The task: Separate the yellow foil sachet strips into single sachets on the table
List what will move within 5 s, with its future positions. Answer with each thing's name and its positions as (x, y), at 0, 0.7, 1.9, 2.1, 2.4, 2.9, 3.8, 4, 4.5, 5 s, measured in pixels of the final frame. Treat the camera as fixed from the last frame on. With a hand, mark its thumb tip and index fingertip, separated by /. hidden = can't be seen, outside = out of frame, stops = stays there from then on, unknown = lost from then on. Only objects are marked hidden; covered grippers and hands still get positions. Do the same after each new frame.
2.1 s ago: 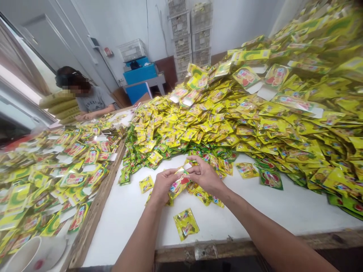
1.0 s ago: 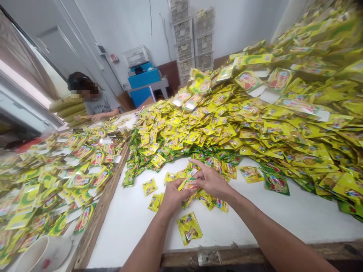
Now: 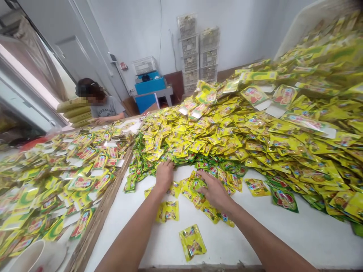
small yellow-green carton: (188, 107) (188, 107) (188, 107) (188, 107) (188, 107) (193, 103) (189, 174) (190, 179) (188, 187) (194, 193)
bunch of yellow and green sachets: (198, 184) (196, 184) (193, 177) (199, 180) (209, 174) (209, 172) (201, 178) (211, 167) (210, 177) (203, 176)
left hand: (173, 167)/(177, 166) (186, 180)/(183, 183) (188, 177)/(181, 174) (195, 181)/(188, 178) (195, 143)/(190, 139) (188, 109)/(186, 106) (183, 170)/(181, 166) (191, 180)/(187, 175) (188, 183)/(185, 182) (194, 185)/(192, 183)
right hand: (200, 186)/(195, 173) (200, 174)/(200, 170) (193, 176)/(199, 177) (194, 177)/(193, 176) (207, 170)/(203, 171) (207, 173)/(206, 168) (197, 177)/(197, 176) (207, 167)/(206, 165) (209, 178)/(205, 174) (202, 174)/(205, 172)

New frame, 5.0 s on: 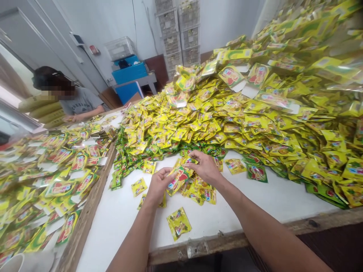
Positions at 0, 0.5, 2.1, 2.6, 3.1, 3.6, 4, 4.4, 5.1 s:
bunch of yellow and green sachets: hidden hidden (191, 162) (185, 163) (181, 167) (191, 157) (189, 159) (191, 158) (179, 170)
small yellow-green carton: hidden hidden (181, 99) (181, 99) (181, 99) (181, 99) (180, 97) (165, 130) (165, 173)
right hand: (185, 162)/(188, 159) (181, 161)/(184, 162) (196, 161)/(195, 156) (183, 161)/(191, 163) (181, 162)/(185, 164) (190, 154)/(194, 151) (188, 159)/(186, 156) (189, 158)/(188, 153) (174, 172)/(175, 170)

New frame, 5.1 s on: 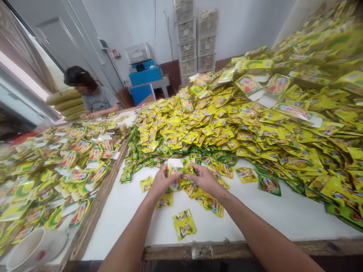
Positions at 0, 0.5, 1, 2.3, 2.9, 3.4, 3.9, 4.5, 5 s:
small yellow-green carton: (175, 173) (183, 183) (181, 190) hidden hidden hidden hidden hidden hidden
small yellow-green carton: hidden (181, 164) (181, 164) (173, 170) (154, 187) (143, 189) (144, 193) (144, 188) (142, 190)
yellow foil sachet: hidden hidden hidden hidden (171, 168) (156, 174) (155, 180) stops
green foil sachet: hidden hidden hidden hidden hidden hidden hidden (161, 152) (151, 170)
left hand: (178, 171)/(177, 166) (183, 178)/(181, 175) (184, 180)/(182, 176) (170, 174)/(165, 162) (154, 181)/(156, 179) (143, 183)/(147, 180) (143, 185)/(148, 183) (141, 182)/(146, 177) (141, 182)/(146, 177)
right hand: (185, 173)/(185, 171) (191, 170)/(190, 168) (192, 178)/(190, 172) (187, 167)/(180, 167) (178, 165)/(177, 160) (161, 172)/(164, 168) (159, 171)/(155, 175) (164, 152)/(163, 152) (153, 170)/(157, 161)

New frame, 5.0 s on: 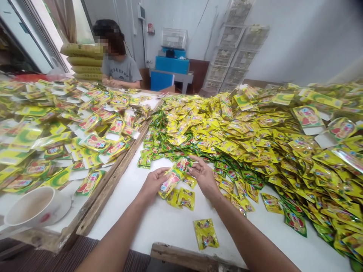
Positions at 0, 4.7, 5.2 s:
right hand: (188, 167)/(190, 157) (356, 132)/outside (362, 132)/(361, 120)

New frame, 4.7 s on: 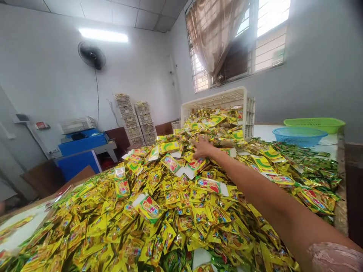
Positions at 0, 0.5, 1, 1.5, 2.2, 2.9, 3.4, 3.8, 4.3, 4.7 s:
bunch of yellow-green cartons: hidden (203, 141) (185, 147) (70, 216) outside stops
right hand: (195, 157)/(190, 140) (199, 152)/(195, 145) (192, 150)/(188, 139) (81, 250)/(57, 240) outside outside outside outside outside outside

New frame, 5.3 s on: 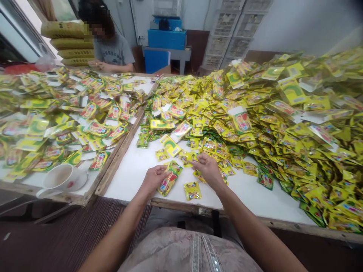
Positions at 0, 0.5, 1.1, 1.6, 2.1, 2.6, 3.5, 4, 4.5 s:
small yellow-green carton: (170, 145) (170, 145) (170, 145) (170, 145) (170, 145) (170, 145) (167, 144) (171, 161) (168, 175)
yellow foil sachet: (190, 159) (182, 167) (177, 170) (173, 171) hidden hidden hidden hidden hidden
yellow-green foil sachet: hidden hidden hidden hidden hidden (195, 161) (193, 162) (192, 150) (178, 163)
left hand: (173, 173)/(168, 170) (174, 176)/(171, 171) (174, 177)/(173, 172) (171, 179)/(169, 175) (171, 181)/(168, 177) (173, 187)/(171, 182) (177, 146)/(165, 135) (171, 159)/(168, 157) (169, 170)/(167, 167)
right hand: (188, 162)/(195, 164) (183, 169)/(195, 166) (178, 171)/(180, 170) (175, 169)/(175, 173) (176, 174)/(170, 171) (172, 177)/(166, 167) (192, 164)/(192, 156) (190, 150)/(192, 148) (181, 160)/(183, 160)

